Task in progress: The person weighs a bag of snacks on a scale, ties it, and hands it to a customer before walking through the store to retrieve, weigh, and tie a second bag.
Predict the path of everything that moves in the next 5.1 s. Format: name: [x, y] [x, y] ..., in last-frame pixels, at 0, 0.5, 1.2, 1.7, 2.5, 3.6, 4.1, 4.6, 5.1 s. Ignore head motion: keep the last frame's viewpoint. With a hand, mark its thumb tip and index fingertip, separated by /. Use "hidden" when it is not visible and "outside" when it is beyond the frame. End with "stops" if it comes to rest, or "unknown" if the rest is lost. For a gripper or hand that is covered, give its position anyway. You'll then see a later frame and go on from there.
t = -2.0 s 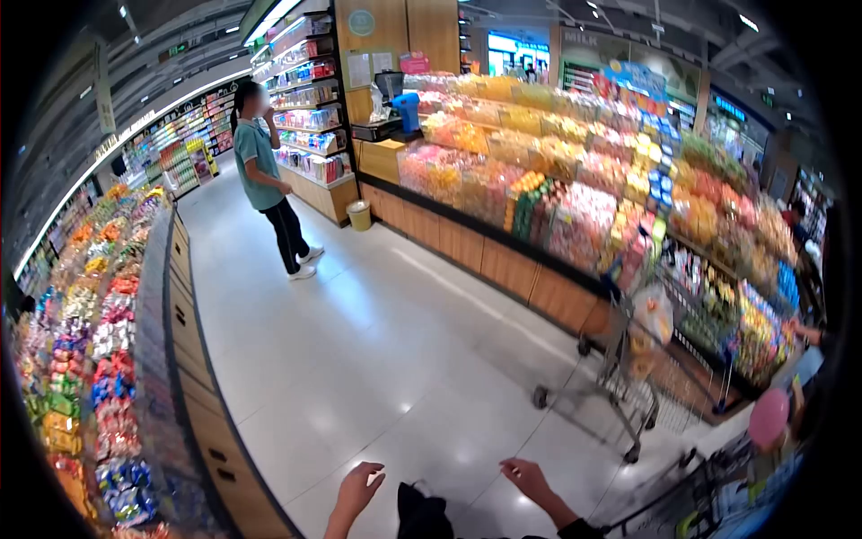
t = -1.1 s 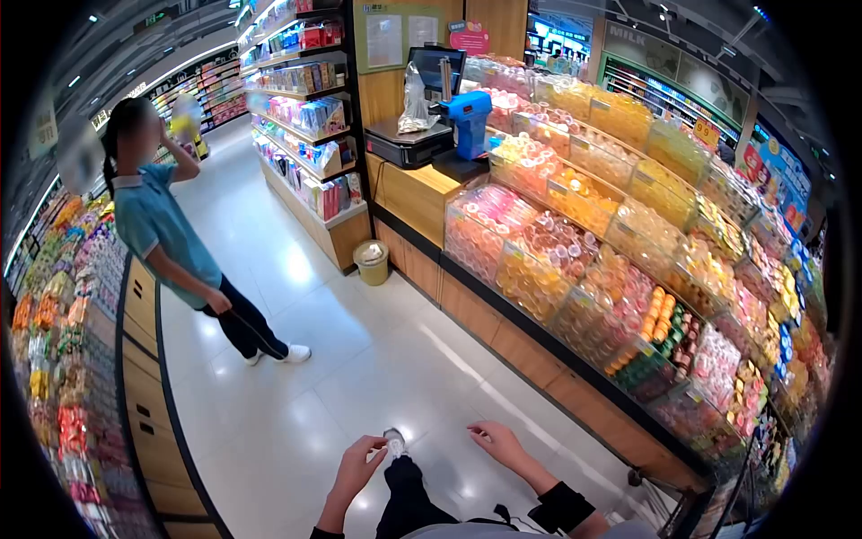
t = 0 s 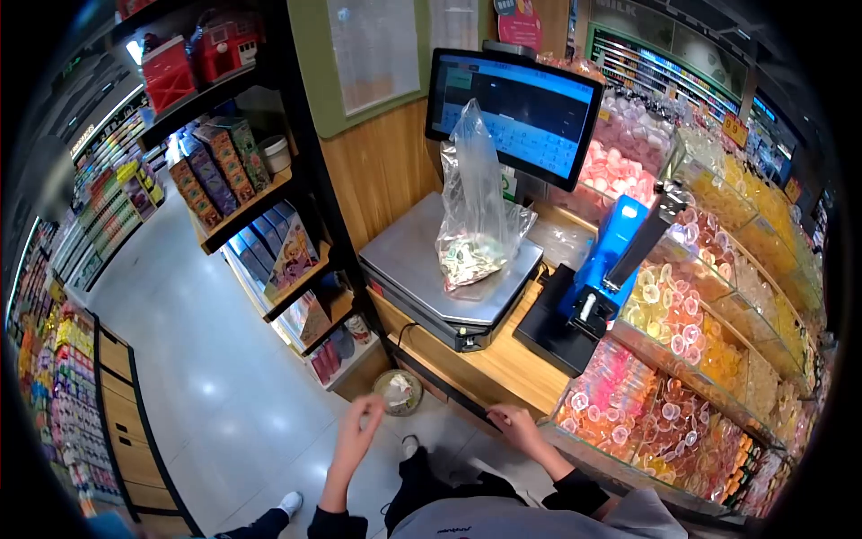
clear plastic bag of wrapped snacks: [471, 222] [471, 222] [471, 222] [471, 222] [471, 222] [476, 224] [467, 227] [479, 218] [496, 285]
left hand: [382, 409]/[383, 402] [439, 114]/[436, 91] [427, 132]/[425, 116] [389, 264]/[391, 254] [409, 287]/[412, 281] [479, 264]/[462, 242] [468, 198]/[473, 201] [509, 179]/[520, 178] [481, 329]/[507, 319]
right hand: [492, 417]/[491, 410] [483, 357]/[483, 351] [512, 373]/[514, 369] [482, 346]/[490, 339] [459, 366]/[462, 364] [495, 250]/[512, 247] [473, 214]/[474, 212] [460, 232]/[465, 227] [488, 328]/[484, 325]

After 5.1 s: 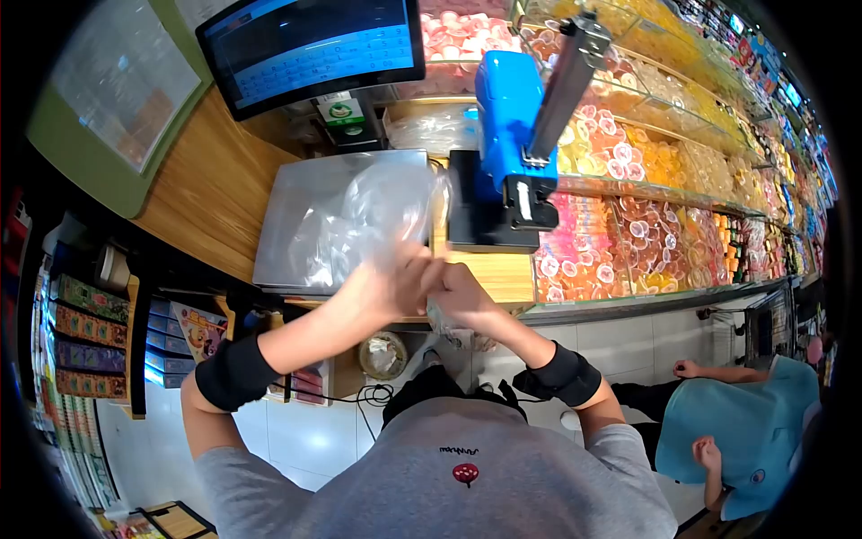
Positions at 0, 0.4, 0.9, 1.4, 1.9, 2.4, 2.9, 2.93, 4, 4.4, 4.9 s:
clear plastic bag of wrapped snacks: [404, 243] [520, 301] [608, 317] [633, 257] [533, 212] [535, 209] [702, 279] [709, 291] [734, 369] [660, 529] hidden
left hand: [420, 295]/[441, 269] [514, 294]/[524, 267] [568, 308]/[587, 291] [587, 200]/[551, 205] [513, 177]/[503, 198] [519, 177]/[513, 196] [627, 294]/[642, 275] [632, 309]/[645, 291] [587, 366]/[592, 350] [391, 443]/[396, 431] [271, 532]/[270, 524]
right hand: [426, 286]/[419, 284] [507, 329]/[502, 311] [580, 316]/[579, 305] [596, 242]/[594, 241] [507, 227]/[505, 225] [511, 228]/[508, 229] [668, 274]/[666, 275] [676, 286]/[674, 285] [744, 377]/[746, 379] [487, 418]/[494, 422] outside

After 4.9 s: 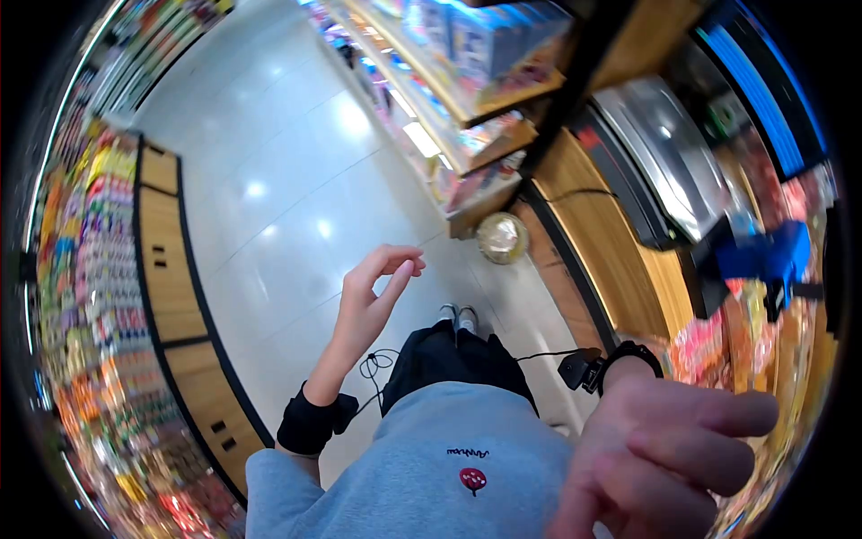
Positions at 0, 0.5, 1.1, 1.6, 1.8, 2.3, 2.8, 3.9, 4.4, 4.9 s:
left hand: [411, 265]/[419, 255] [301, 252]/[310, 244] [531, 278]/[537, 280] [667, 447]/[665, 447] [675, 476]/[672, 476] [691, 509]/[689, 509] outside outside outside unknown
right hand: [565, 535]/outside [246, 454]/[219, 472] [612, 334]/[627, 329] [620, 514]/[620, 514] [624, 529]/[623, 530] outside outside outside outside outside

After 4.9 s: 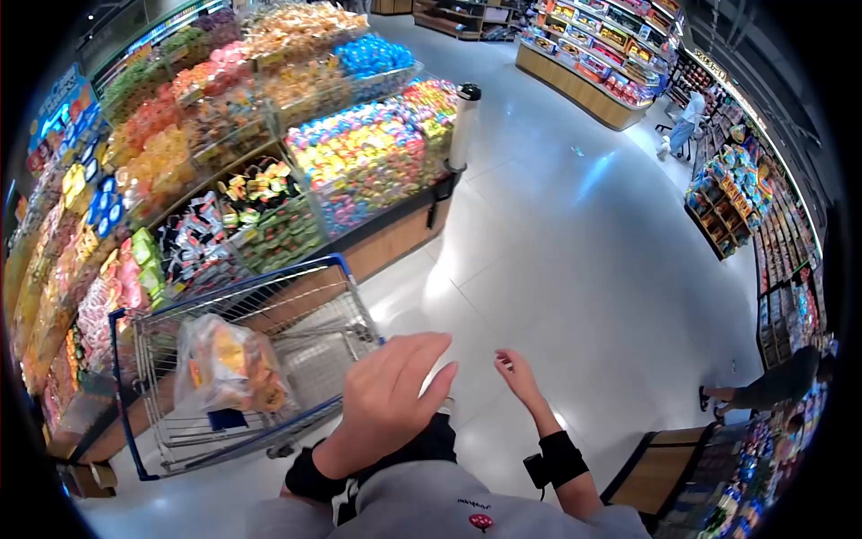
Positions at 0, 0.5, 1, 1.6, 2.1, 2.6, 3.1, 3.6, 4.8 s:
left hand: [445, 374]/[441, 348] [691, 109]/[678, 95] [628, 60]/[630, 51] [524, 38]/[521, 35] [477, 25]/[474, 25] [433, 14]/[432, 14] [405, 8]/[404, 8] [371, 4]/[370, 5] [282, 17]/[280, 18]
right hand: [495, 361]/[496, 351] [593, 267]/[591, 266] [583, 163]/[581, 164] [536, 97]/[534, 99] [480, 46]/[478, 48] [451, 30]/[449, 31] [426, 28]/[426, 29] [380, 17]/[379, 19] [291, 25]/[290, 27]

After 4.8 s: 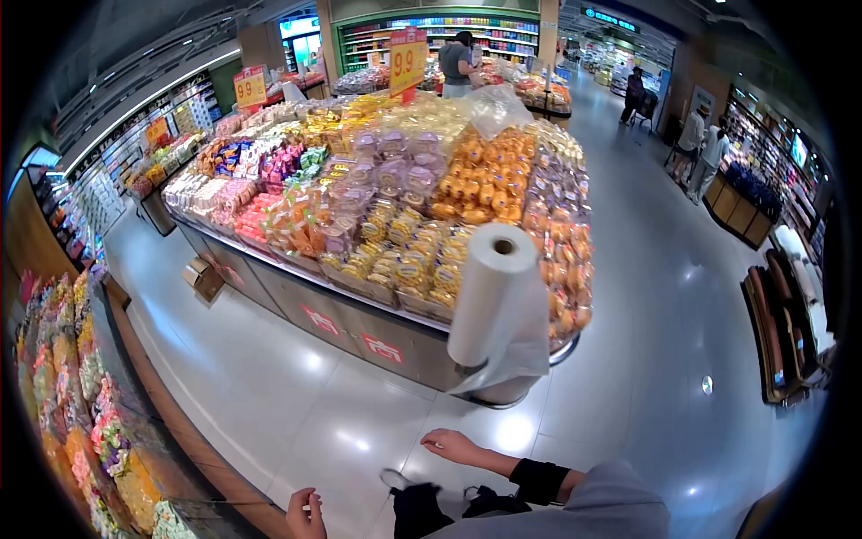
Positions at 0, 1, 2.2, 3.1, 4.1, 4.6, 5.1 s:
left hand: [312, 496]/[312, 489] [167, 285]/[169, 286] [109, 248]/[110, 247] [86, 195]/[86, 198] unknown
right hand: [426, 446]/[424, 443] [231, 277]/[233, 278] [146, 252]/[147, 253] [127, 227]/[128, 228] unknown

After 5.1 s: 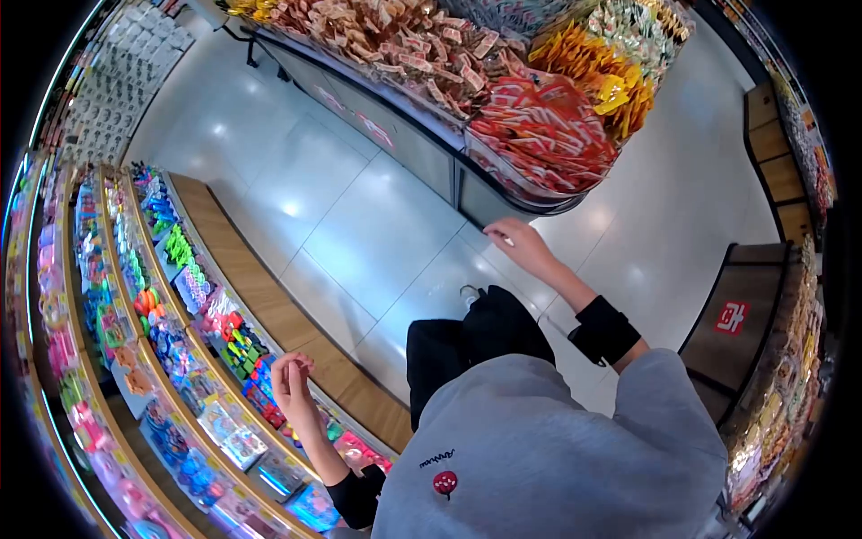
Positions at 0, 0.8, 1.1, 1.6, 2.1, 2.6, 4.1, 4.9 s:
left hand: [290, 359]/[295, 352] [312, 146]/[318, 151] [336, 132]/[339, 136] [345, 97]/[357, 101] [370, 97]/[380, 101] [428, 108]/[437, 115] [572, 211]/[576, 216] [504, 195]/[510, 197]
right hand: [492, 236]/[490, 233] [490, 333]/[494, 331] [475, 342]/[478, 341] [441, 303]/[446, 302] [483, 301]/[486, 300] [518, 314]/[520, 312] [563, 382]/[563, 378] [578, 340]/[577, 336]

